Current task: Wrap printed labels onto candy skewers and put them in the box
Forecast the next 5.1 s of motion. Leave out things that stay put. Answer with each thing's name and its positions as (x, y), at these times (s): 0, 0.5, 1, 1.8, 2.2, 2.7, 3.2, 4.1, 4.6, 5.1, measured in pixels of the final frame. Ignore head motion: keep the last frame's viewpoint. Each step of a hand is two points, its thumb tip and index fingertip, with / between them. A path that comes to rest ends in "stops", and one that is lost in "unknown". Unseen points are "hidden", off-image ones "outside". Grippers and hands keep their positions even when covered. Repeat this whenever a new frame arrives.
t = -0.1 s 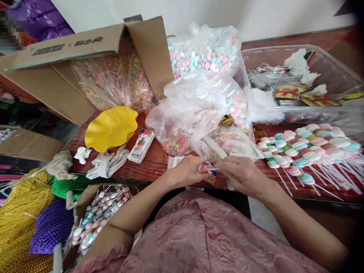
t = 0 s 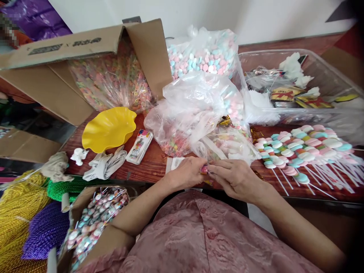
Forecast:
pastel marshmallow skewer: (203, 169) (204, 169) (204, 170) (196, 181) (192, 195) hidden hidden hidden hidden hidden
clear printed candy wrapper: (205, 169) (205, 169) (204, 170) (196, 181) (192, 195) hidden hidden (213, 178) (214, 175) (212, 170)
gold twist tie: hidden hidden hidden hidden hidden hidden hidden hidden (263, 175) (213, 169)
left hand: (211, 176)/(204, 173) (211, 175)/(213, 158) (204, 156)/(202, 159) (207, 162)/(205, 167) (212, 185)/(208, 192) (209, 185)/(205, 194) (208, 183)/(206, 191) (212, 179)/(212, 185) (216, 178)/(214, 186) (214, 175)/(216, 180)
right hand: (219, 172)/(211, 170) (220, 167)/(211, 168) (211, 162)/(209, 157) (206, 162)/(201, 151) (216, 184)/(204, 179) (214, 185)/(211, 182) (253, 184)/(248, 183) (274, 178)/(266, 176) (269, 179)/(264, 175) (226, 174)/(217, 174)

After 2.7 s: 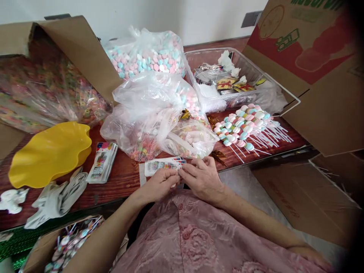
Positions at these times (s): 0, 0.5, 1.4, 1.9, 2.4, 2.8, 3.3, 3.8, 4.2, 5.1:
pastel marshmallow skewer: hidden hidden hidden hidden hidden hidden hidden (174, 179) (167, 184) (163, 175)
clear printed candy wrapper: hidden hidden (183, 170) (183, 167) (181, 163) (184, 161) (186, 158) (174, 179) (167, 184) (163, 175)
gold twist tie: hidden hidden hidden (218, 154) (181, 162) (185, 160) (185, 165) (185, 170) (180, 178) (172, 163)
left hand: (180, 178)/(178, 188) (178, 177)/(180, 184) (181, 171)/(184, 177) (184, 170)/(186, 177) (183, 167)/(186, 171) (184, 163)/(187, 168) (186, 158)/(189, 164) (184, 165)/(186, 168) (180, 174)/(182, 175) (173, 158)/(172, 163)
right hand: (184, 176)/(182, 175) (214, 163)/(211, 164) (229, 153)/(224, 154) (224, 156)/(218, 154) (193, 163)/(186, 166) (196, 164)/(191, 166) (188, 161)/(185, 160) (189, 165)/(184, 166) (184, 169)/(176, 168) (184, 167)/(173, 163)

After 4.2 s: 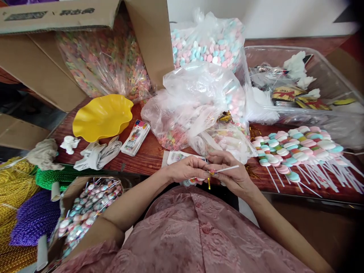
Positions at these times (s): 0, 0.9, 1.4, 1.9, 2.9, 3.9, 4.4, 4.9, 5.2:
pastel marshmallow skewer: (193, 180) (189, 170) (189, 184) (192, 181) (194, 175) (207, 160) (199, 142) (183, 160) hidden
clear printed candy wrapper: (193, 180) (189, 170) (189, 184) (192, 181) (194, 175) (207, 161) (199, 142) (183, 160) hidden
gold twist tie: (209, 180) (202, 162) hidden hidden (203, 154) (213, 138) (199, 146) (187, 152) hidden
left hand: (214, 177)/(211, 178) (204, 157)/(200, 162) (210, 176)/(208, 175) (209, 169)/(207, 166) (208, 153)/(202, 160) (207, 166)/(204, 175) (205, 150)/(203, 132) (190, 165)/(183, 166) (115, 194)/(115, 192)
right hand: (214, 173)/(207, 169) (214, 171)/(205, 163) (209, 182)/(210, 181) (205, 174)/(202, 173) (213, 160)/(203, 154) (217, 148)/(211, 146) (204, 145)/(205, 150) (186, 156)/(187, 153) (217, 170)/(216, 170)

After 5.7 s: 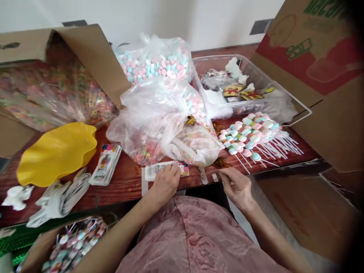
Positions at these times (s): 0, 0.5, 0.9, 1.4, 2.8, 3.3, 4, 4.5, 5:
pastel marshmallow skewer: (251, 155) (251, 155) (252, 155) (227, 161) (185, 171) (183, 174) (184, 174) (182, 176) (181, 175)
clear printed candy wrapper: (168, 170) (169, 169) (169, 171) (170, 170) (176, 172) (177, 173) (180, 174) stops
left hand: (176, 177)/(180, 173) (173, 171)/(176, 168) (172, 171)/(174, 168) (167, 170)/(168, 171) (179, 176)/(177, 167) (184, 184)/(178, 175) (177, 179)/(184, 163) (183, 184)/(185, 155) unknown
right hand: (222, 175)/(217, 173) (257, 155)/(255, 151) (265, 161)/(264, 156) (242, 171)/(237, 168) (206, 171)/(197, 172) (204, 173)/(194, 176) (199, 171)/(196, 176) (199, 171)/(194, 177) (204, 172)/(196, 175)

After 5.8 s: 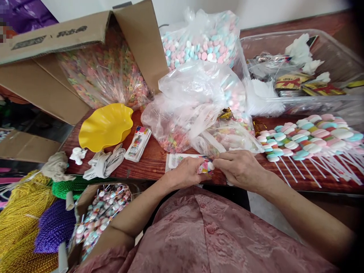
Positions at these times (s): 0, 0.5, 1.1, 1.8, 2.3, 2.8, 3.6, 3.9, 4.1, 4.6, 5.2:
pastel marshmallow skewer: (204, 167) (201, 166) (191, 153) (201, 179) (187, 189) (188, 177) (188, 175) (189, 176) (195, 173) (200, 174) (196, 182)
clear printed candy wrapper: (204, 167) (204, 166) (191, 153) (201, 179) (186, 190) (187, 178) (188, 176) (188, 176) (195, 173) (200, 174) (211, 168)
gold twist tie: hidden hidden hidden hidden hidden hidden hidden (229, 164) (231, 162) (202, 159) (209, 164)
left hand: (210, 177)/(209, 172) (215, 177)/(211, 167) (194, 145)/(192, 146) (205, 160)/(209, 161) (207, 178)/(201, 185) (204, 165)/(202, 172) (202, 162)/(202, 162) (202, 162)/(204, 163) (209, 164)/(209, 167) (208, 165)/(208, 169) (211, 172)/(211, 178)
right hand: (220, 164)/(218, 170) (220, 157)/(215, 160) (206, 154)/(203, 141) (204, 155)/(198, 155) (209, 170)/(203, 172) (213, 165)/(204, 162) (222, 175)/(221, 179) (230, 168)/(230, 172) (231, 167)/(229, 165) (212, 166)/(201, 161) (209, 173)/(211, 174)

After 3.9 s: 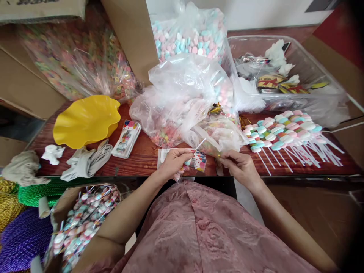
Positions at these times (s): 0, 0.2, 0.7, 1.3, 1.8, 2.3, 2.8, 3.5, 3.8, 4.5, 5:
pastel marshmallow skewer: (182, 168) (188, 166) (193, 166) (189, 174) (186, 182) (193, 173) (189, 179) (184, 188) (178, 187) (197, 117) (176, 142)
clear printed candy wrapper: (181, 169) (188, 166) (193, 166) (204, 159) (186, 182) (194, 172) (201, 162) (183, 188) (177, 188) (197, 114) (176, 142)
gold twist tie: (220, 155) (222, 153) (194, 151) (201, 155) (203, 171) (200, 161) (201, 164) (201, 176) hidden hidden hidden
left hand: (195, 155)/(196, 156) (201, 156)/(201, 159) (200, 156)/(201, 160) (204, 163)/(204, 168) (204, 174)/(203, 176) (201, 164)/(203, 168) (201, 167)/(201, 174) (203, 182)/(200, 185) (200, 192)/(195, 192) (203, 149)/(203, 147) (173, 139)/(187, 135)
right hand: (221, 159)/(220, 162) (222, 157)/(220, 156) (204, 158)/(194, 153) (202, 164)/(204, 165) (209, 171)/(204, 173) (205, 169)/(203, 169) (204, 167)/(206, 169) (206, 180)/(203, 183) (206, 185)/(197, 188) (197, 143)/(196, 151) (181, 142)/(182, 146)

